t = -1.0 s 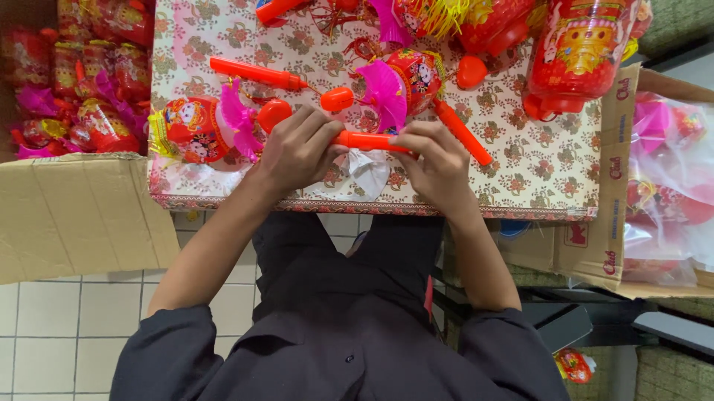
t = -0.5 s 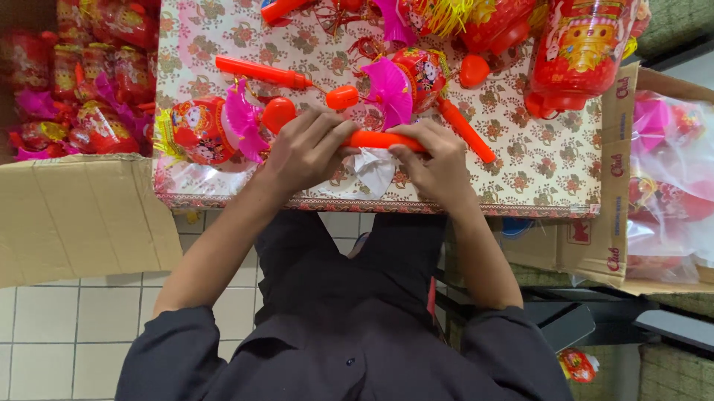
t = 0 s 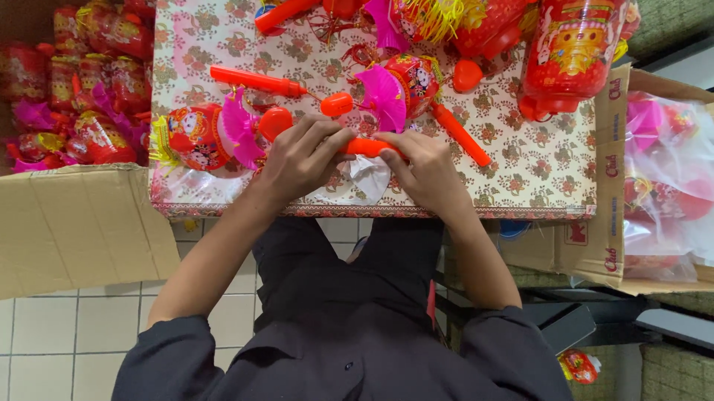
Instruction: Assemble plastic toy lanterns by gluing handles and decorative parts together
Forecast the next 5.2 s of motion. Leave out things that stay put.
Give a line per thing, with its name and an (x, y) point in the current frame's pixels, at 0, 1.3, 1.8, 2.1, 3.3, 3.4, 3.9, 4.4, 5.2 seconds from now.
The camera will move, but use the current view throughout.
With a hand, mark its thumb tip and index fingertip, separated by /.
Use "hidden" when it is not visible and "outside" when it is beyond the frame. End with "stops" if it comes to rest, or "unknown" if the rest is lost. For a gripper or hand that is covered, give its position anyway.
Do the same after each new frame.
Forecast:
orange plastic handle tube: (374, 147) (407, 140) (406, 145) (403, 145) (364, 149) (363, 150) (364, 160) (363, 160) (363, 153)
blue and white battery: hidden hidden hidden hidden (410, 145) (453, 140) (409, 166) hidden hidden
left hand: (355, 155)/(353, 131) (351, 142)/(349, 123) (350, 142)/(340, 137) (352, 142)/(346, 131) (371, 156)/(366, 134) (371, 158)/(367, 135) (372, 161)/(374, 144) (372, 164)/(379, 145) (366, 170)/(365, 142)
right hand: (380, 154)/(373, 134) (406, 148)/(411, 134) (403, 152)/(411, 138) (403, 153)/(410, 138) (429, 135)/(435, 132) (466, 133)/(466, 124) (384, 171)/(401, 154) (383, 159)/(368, 122) (410, 137)/(421, 129)

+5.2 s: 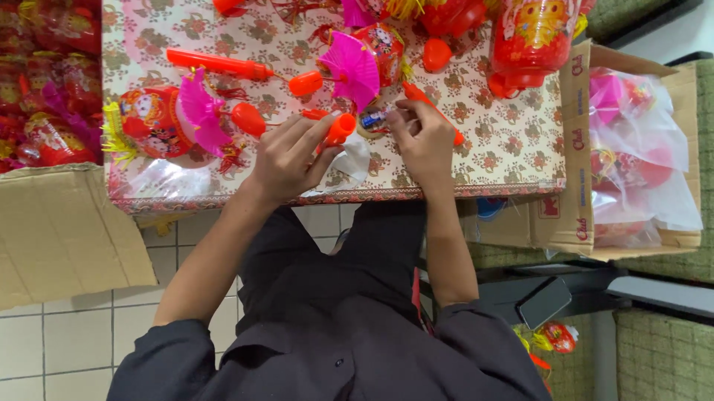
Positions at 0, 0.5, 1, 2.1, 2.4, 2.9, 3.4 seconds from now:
orange plastic handle tube: (338, 130) (337, 132) (338, 143) (323, 124) (240, 91) (272, 108) (244, 127)
orange handle cap with string: (316, 115) (316, 115) (316, 115) (315, 116) (314, 117) (320, 110) (309, 68)
blue and white battery: (375, 118) (411, 109) (390, 140) (257, 82) (220, 66) (266, 85) (238, 106)
left hand: (342, 147)/(339, 119) (340, 143)/(338, 116) (340, 136)/(345, 126) (320, 125)/(321, 105) (264, 107)/(258, 92) (286, 127)/(272, 100) (254, 146)/(252, 103)
right hand: (385, 115)/(396, 108) (423, 107)/(429, 99) (369, 156)/(383, 135) (318, 161)/(313, 63) (328, 118)/(318, 105) (313, 122)/(314, 104) (307, 76)/(311, 43)

